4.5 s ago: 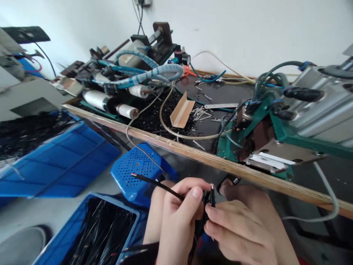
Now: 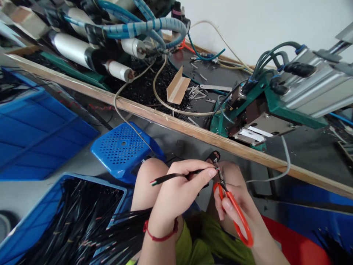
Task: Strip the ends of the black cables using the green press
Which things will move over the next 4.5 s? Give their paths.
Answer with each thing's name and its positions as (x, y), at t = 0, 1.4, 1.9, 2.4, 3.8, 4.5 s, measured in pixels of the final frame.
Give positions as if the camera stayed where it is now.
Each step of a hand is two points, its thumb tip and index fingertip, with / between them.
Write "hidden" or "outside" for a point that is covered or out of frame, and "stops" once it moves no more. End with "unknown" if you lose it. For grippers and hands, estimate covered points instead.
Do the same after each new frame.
red-handled scissors: (230, 205) (223, 202) hidden hidden (323, 153) (323, 153)
single black cable: (185, 175) (186, 175) (174, 175) (164, 172) (177, 150) (234, 171)
left hand: (216, 170)/(221, 173) (216, 171)/(220, 176) (216, 166)/(212, 170) (211, 162)/(207, 158) (183, 154)/(190, 170) (228, 164)/(228, 178)
right hand: (221, 196)/(218, 211) (212, 199)/(218, 218) unknown

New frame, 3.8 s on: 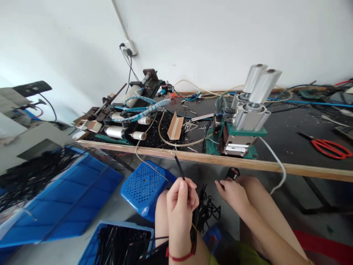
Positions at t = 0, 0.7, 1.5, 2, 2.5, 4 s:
single black cable: (182, 175) (227, 182) (202, 179) (196, 181) (236, 181) (237, 170)
left hand: (185, 177)/(195, 188) (219, 177)/(226, 189) (200, 167)/(201, 180) (195, 169)/(191, 183) (198, 166)/(196, 180) (191, 171)/(192, 180)
right hand: (216, 178)/(220, 192) (225, 171)/(220, 164) unknown

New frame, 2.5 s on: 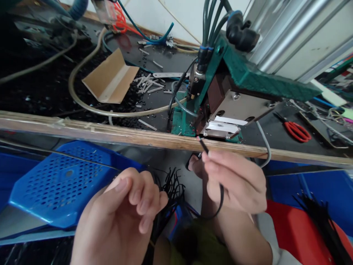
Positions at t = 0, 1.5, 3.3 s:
single black cable: (221, 197) (221, 171) (144, 227)
left hand: (141, 170)/(133, 206) (131, 174)/(130, 196) (147, 187)/(157, 195)
right hand: (205, 176)/(199, 164) (223, 139)/(219, 134) (167, 234)/(145, 242)

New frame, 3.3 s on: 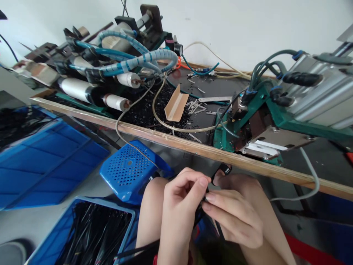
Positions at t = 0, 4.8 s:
bundle of black cables: (142, 252) outside
right hand: (214, 213)/(203, 209) outside

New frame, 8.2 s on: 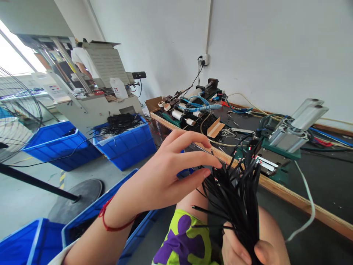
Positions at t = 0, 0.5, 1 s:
left hand: (205, 166)/(221, 169) (205, 167)/(216, 168) (208, 168)/(209, 169)

